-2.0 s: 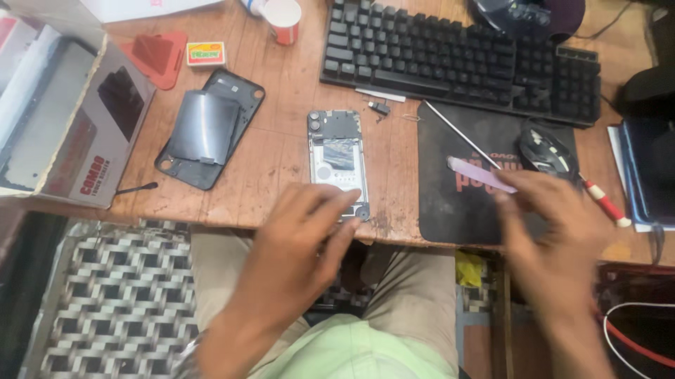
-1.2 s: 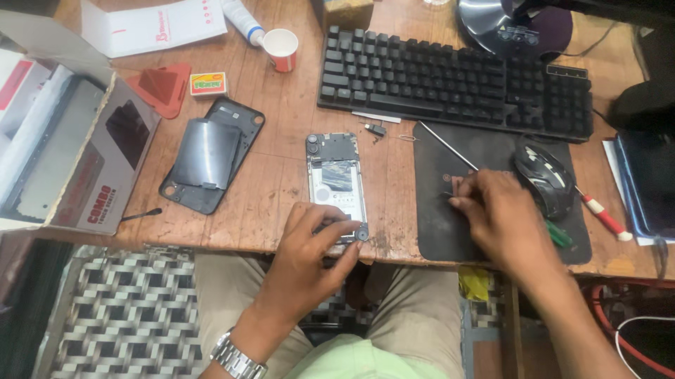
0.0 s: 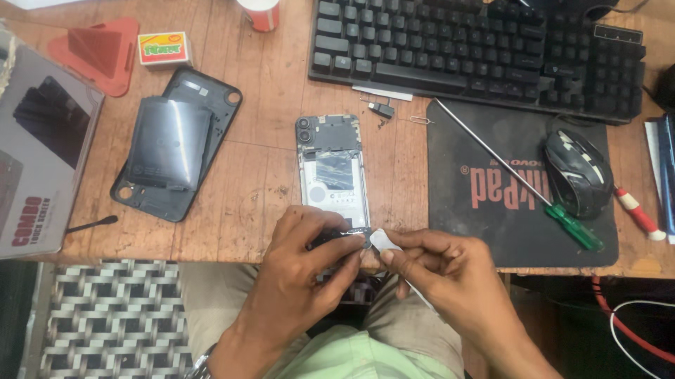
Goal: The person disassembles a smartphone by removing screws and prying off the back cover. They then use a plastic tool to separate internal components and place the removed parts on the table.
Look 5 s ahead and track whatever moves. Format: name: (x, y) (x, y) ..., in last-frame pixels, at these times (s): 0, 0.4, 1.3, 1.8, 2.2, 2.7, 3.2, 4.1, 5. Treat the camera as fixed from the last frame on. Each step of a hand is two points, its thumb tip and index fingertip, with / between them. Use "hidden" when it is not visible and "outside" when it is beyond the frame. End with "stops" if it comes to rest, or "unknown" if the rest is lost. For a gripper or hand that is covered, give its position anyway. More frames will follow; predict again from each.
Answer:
flat silver pry tool: (407, 272) (399, 263) (414, 282) (454, 251) (482, 232) (489, 197) (496, 205) stops
red and white screwdriver: (635, 211) (635, 211) (635, 211) (635, 211) (635, 211) (635, 211) (635, 211) (635, 211) (486, 249)
left hand: (354, 259)/(358, 239) (356, 258)/(360, 240) (358, 257)/(360, 242) (359, 247)/(358, 238) (362, 233)/(356, 222) (413, 198)/(408, 189) (425, 177)/(421, 172) (331, 274)/(336, 230) (350, 266)/(358, 251)
right hand: (390, 260)/(384, 238) (387, 259)/(381, 239) (392, 252)/(383, 242) (442, 241)/(434, 226) (467, 218)/(469, 206) (486, 187)/(495, 168) (518, 185)/(518, 167) outside (489, 237)/(488, 234)

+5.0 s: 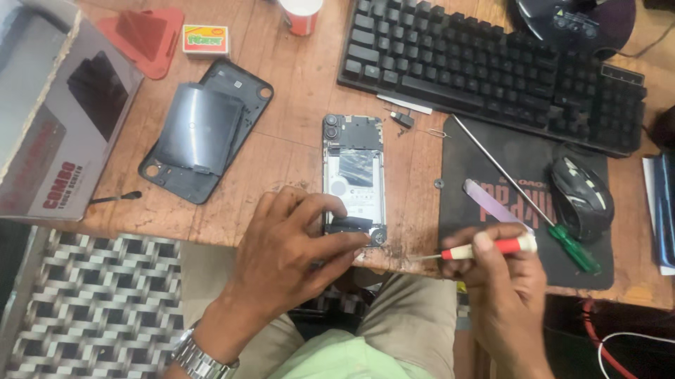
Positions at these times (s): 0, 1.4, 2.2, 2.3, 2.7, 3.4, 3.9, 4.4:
red and white screwdriver: (480, 249) (447, 234) (449, 246) (450, 246) (446, 244) (452, 244) (451, 242) (446, 254)
left hand: (353, 255)/(362, 241) (349, 260)/(353, 247) (349, 258)/(350, 245) (349, 259)/(350, 247) (365, 256)/(363, 240) (373, 254)/(373, 243) (371, 243)/(362, 233) (359, 232)/(354, 221)
right hand: (482, 241)/(481, 238) (423, 239)/(431, 228) (424, 247)/(437, 238) (423, 247)/(436, 238) (419, 245)/(431, 236) (427, 244)/(442, 233) (426, 244)/(440, 232) (420, 253)/(430, 243)

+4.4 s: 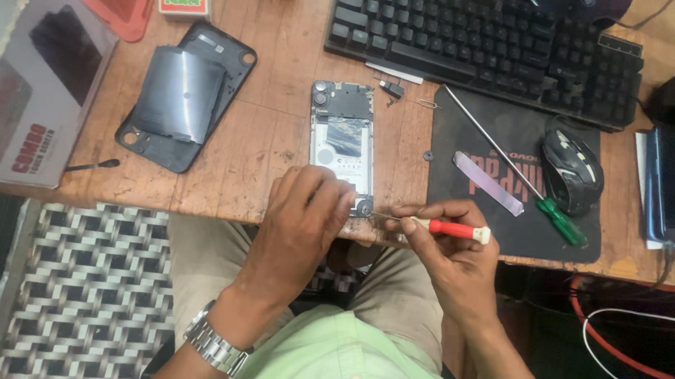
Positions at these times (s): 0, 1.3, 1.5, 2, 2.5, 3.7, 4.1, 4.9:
red and white screwdriver: (439, 226) (428, 218) (430, 215) (427, 216) (413, 209) (387, 215) (392, 215) (401, 214)
left hand: (351, 202)/(345, 190) (339, 230)/(347, 201) stops
right hand: (413, 225)/(423, 215) (410, 227)/(446, 202) (410, 226)/(447, 198) (410, 226)/(443, 200) (408, 220)/(419, 198) (384, 241)/(392, 215) (405, 247)/(377, 210) (404, 243)/(400, 195)

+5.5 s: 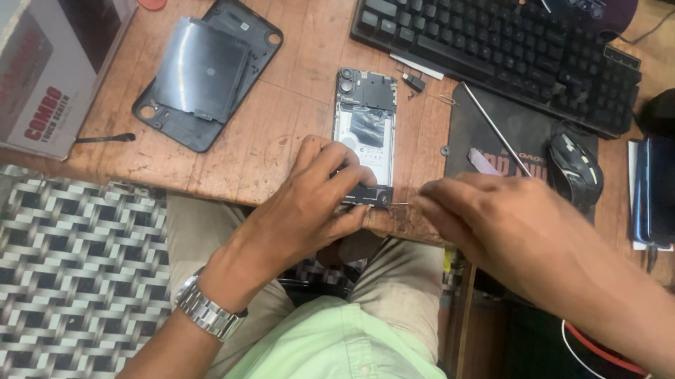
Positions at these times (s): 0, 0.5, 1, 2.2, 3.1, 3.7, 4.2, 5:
red and white screwdriver: (411, 204) (418, 203) (425, 201) (389, 236) (430, 105) (445, 124) (281, 27) outside
right hand: (429, 220)/(431, 197) (430, 224)/(433, 190) (435, 235)/(420, 204) (405, 234)/(390, 196) (433, 113)/(432, 101) (437, 128)/(440, 115) (282, 42)/(285, 30) outside

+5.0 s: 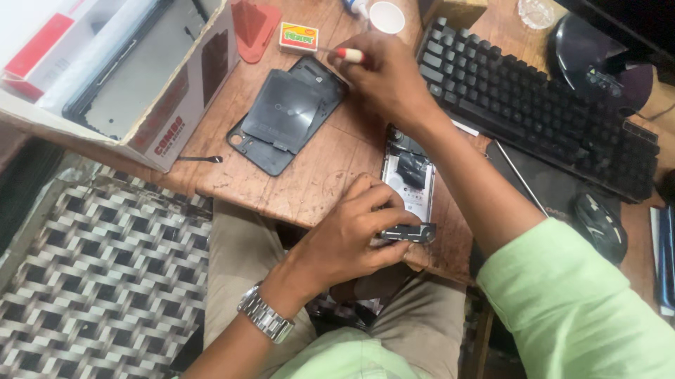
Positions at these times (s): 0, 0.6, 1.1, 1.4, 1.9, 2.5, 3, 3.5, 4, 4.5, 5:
opened smartphone: (407, 182) (407, 182) (407, 182) (407, 182) (407, 182) (407, 182) (407, 182) (416, 193) stops
red and white screwdriver: (343, 53) (523, 154) (496, 204) (432, 119) (394, 60) (592, 204) (522, 232) (469, 241) (473, 242) (476, 236) (462, 258)
black phone speaker module: (407, 232) (406, 230) (433, 235) (452, 241) (447, 226) (480, 205) (472, 205) stops
left hand: (405, 250)/(413, 223) (409, 247)/(416, 222) (443, 256)/(459, 217) (456, 255)/(475, 221) (450, 241)/(466, 196) (497, 223)/(514, 161) (382, 204)/(383, 178) (401, 246)/(404, 229) (405, 251)/(405, 235) (405, 250)/(406, 237) (410, 236)/(413, 219)
right hand: (339, 62)/(339, 56) (491, 153)/(490, 140) (481, 204)/(481, 191) (415, 128)/(412, 115) (375, 66)/(374, 52) (566, 198)/(562, 183) (513, 242)/(512, 227) (448, 239)/(451, 230) (455, 238)/(456, 230) (457, 234)/(459, 229) (452, 249)/(465, 241)

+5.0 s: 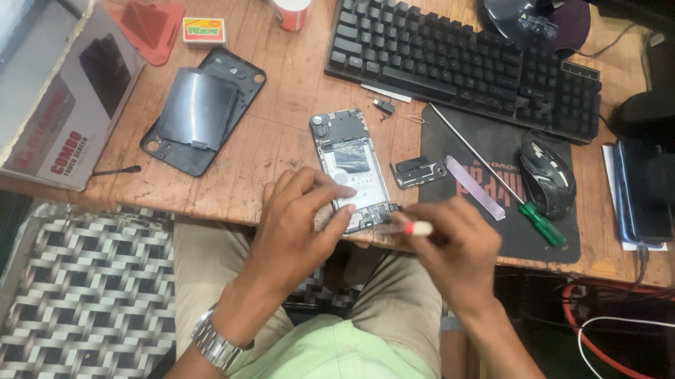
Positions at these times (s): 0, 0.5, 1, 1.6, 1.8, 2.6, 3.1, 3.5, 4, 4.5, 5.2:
opened smartphone: (351, 169) (349, 170) (348, 171) (350, 169) (352, 172) (349, 170) (344, 163) (309, 170) (309, 167) (320, 172) (359, 191)
flat silver pry tool: (475, 187) (475, 187) (475, 187) (475, 187) (475, 187) (475, 187) (510, 176) (517, 176) (515, 185) (575, 163) (510, 178)
red and white screwdriver: (407, 227) (376, 250) (378, 257) (431, 223) (436, 210) (484, 162) (493, 161) stops
left hand: (347, 214)/(349, 195) (347, 212)/(347, 192) (345, 213)/(347, 192) (344, 182)/(333, 137) (359, 183)/(349, 152) (355, 168)/(298, 139) (376, 188)/(304, 119) (318, 207)/(295, 123) (316, 205)/(294, 124) (328, 139)/(307, 130) (362, 153)/(352, 108)
right hand: (397, 219)/(408, 209) (382, 232)/(380, 208) (387, 230)/(377, 211) (418, 198)/(421, 186) (413, 194)/(415, 177) (480, 171)/(490, 158) (468, 193)/(479, 186) (469, 192)/(480, 180) (466, 193)/(478, 193) (495, 175)/(504, 170) (420, 196)/(425, 165)

